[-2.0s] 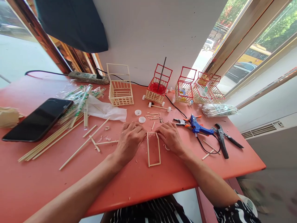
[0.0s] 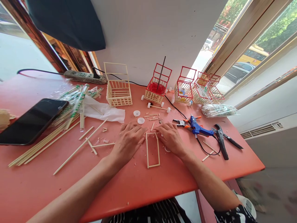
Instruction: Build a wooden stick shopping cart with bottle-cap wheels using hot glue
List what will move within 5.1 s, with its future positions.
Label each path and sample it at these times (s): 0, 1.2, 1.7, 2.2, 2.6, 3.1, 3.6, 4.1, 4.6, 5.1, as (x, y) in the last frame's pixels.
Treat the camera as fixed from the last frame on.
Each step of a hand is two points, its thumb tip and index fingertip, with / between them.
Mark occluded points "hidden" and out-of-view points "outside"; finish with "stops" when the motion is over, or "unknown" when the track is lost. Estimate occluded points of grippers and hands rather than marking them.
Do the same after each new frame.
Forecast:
wooden stick chassis frame with wheeled axle: (153, 147) (153, 147) (154, 147) (154, 146) (153, 146) (162, 137) (158, 140) (160, 137) (163, 136) (156, 144)
left hand: (143, 134)/(147, 132) (141, 135)/(144, 133) (143, 134)/(143, 135) (141, 134)/(144, 128) (140, 135)/(144, 128) (134, 126)/(136, 135) (160, 145)/(161, 134) (149, 136)/(143, 140) (72, 103)/(75, 110) (78, 112)/(56, 86)
right hand: (156, 134)/(154, 132) (158, 134)/(156, 132) (158, 134)/(158, 135) (158, 132)/(158, 134) (158, 132)/(158, 134) (167, 124)/(166, 127) (163, 127)/(161, 129) (165, 125)/(164, 128) (167, 124)/(166, 127) (161, 130)/(161, 133)

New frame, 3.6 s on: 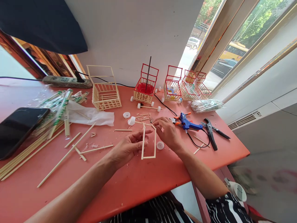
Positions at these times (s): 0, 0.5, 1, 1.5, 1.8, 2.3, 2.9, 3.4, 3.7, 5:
wooden stick chassis frame with wheeled axle: (149, 139) (152, 136) (155, 134) (148, 142) (146, 145) (144, 147) (147, 145) (150, 142) (149, 143) (146, 146)
left hand: (150, 142)/(152, 132) (139, 136)/(134, 140) (51, 108)/(56, 116) (61, 118)/(33, 92) (106, 119)/(110, 116) (136, 133)/(139, 133) (107, 118)/(104, 116) (39, 92)/(42, 108) unknown
right hand: (154, 125)/(152, 128) (155, 124)/(155, 126) (158, 122)/(157, 125) (153, 128)/(152, 131) (150, 131)/(150, 134) (148, 132)/(149, 134) (152, 130)/(152, 133) (154, 128)/(153, 130) (153, 128)/(153, 131) (150, 131)/(151, 134)

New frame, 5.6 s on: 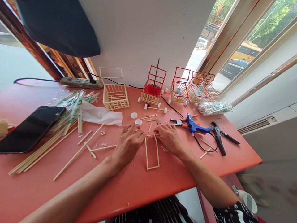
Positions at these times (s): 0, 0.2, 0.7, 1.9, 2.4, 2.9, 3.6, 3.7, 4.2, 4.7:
left hand: (143, 135)/(143, 139) (143, 135)/(143, 139) (144, 135)/(142, 140) (143, 135)/(142, 140) (142, 135)/(143, 140) (143, 135)/(142, 138) (144, 136)/(142, 138) (144, 135)/(142, 138) (142, 135)/(143, 135) (141, 136)/(142, 132)

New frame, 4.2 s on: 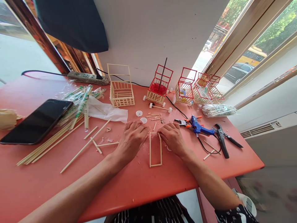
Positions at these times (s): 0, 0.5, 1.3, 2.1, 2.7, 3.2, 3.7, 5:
stick axle with two bottle-cap wheels: (161, 108) (161, 108) (161, 108) (161, 108) (161, 108) (161, 108) (160, 108) (156, 160)
left hand: (147, 133)/(148, 134) (147, 134)/(147, 131) (139, 128)/(142, 125) (139, 134)/(142, 132) (139, 127)/(139, 126) (127, 115)/(117, 127) (133, 118)/(125, 128) (143, 128)/(143, 132)
right hand: (159, 133)/(158, 134) (159, 132)/(158, 134) (178, 120)/(174, 120) (166, 136)/(166, 130) (170, 128)/(168, 126) (177, 121)/(176, 125) (168, 109)/(166, 107) (165, 158)/(167, 160)

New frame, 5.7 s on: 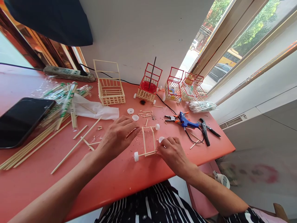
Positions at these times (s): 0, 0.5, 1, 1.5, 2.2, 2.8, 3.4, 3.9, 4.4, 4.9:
stick axle with two bottle-cap wheels: (149, 153) (149, 153) (150, 152) (150, 152) (149, 152) (152, 147) (162, 130) (168, 132) (168, 130) (155, 117)
left hand: (140, 128)/(140, 131) (140, 138)/(142, 141) (140, 157)/(144, 153) (138, 158)/(139, 148) (131, 160)/(131, 148) (132, 156)/(132, 155) (96, 140)/(97, 142) (134, 153)/(146, 148) (144, 147)/(149, 148) (142, 130)/(145, 131)
right hand: (157, 151)/(159, 151) (158, 149)/(159, 147) (159, 152)/(159, 150) (160, 153)/(159, 147) (163, 152)/(161, 146) (167, 148)/(165, 141) (174, 135)/(173, 128) (177, 136)/(176, 130) (177, 135)/(177, 130) (167, 124)/(166, 119)

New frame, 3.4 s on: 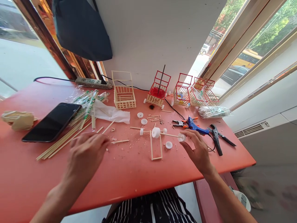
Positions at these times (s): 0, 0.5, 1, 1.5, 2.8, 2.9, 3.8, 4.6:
wooden stick chassis frame with wheeled axle: (156, 145) (156, 145) (157, 144) (154, 140) (147, 141) (147, 141) (147, 138) (147, 141)
stick axle with two bottle-cap wheels: (168, 135) (175, 137) (175, 135) (162, 122) (149, 125) stops
left hand: (109, 141)/(110, 143) (141, 156)/(153, 152) (151, 151)/(156, 153) (149, 134)/(152, 135) (148, 131)/(147, 130) (148, 131)/(147, 130) (139, 121)/(143, 117) (146, 124)/(147, 127)
right hand: (181, 141)/(180, 134) (184, 142)/(184, 136) (184, 141)/(184, 136) (174, 129)/(173, 125) (162, 127)/(160, 124) stops

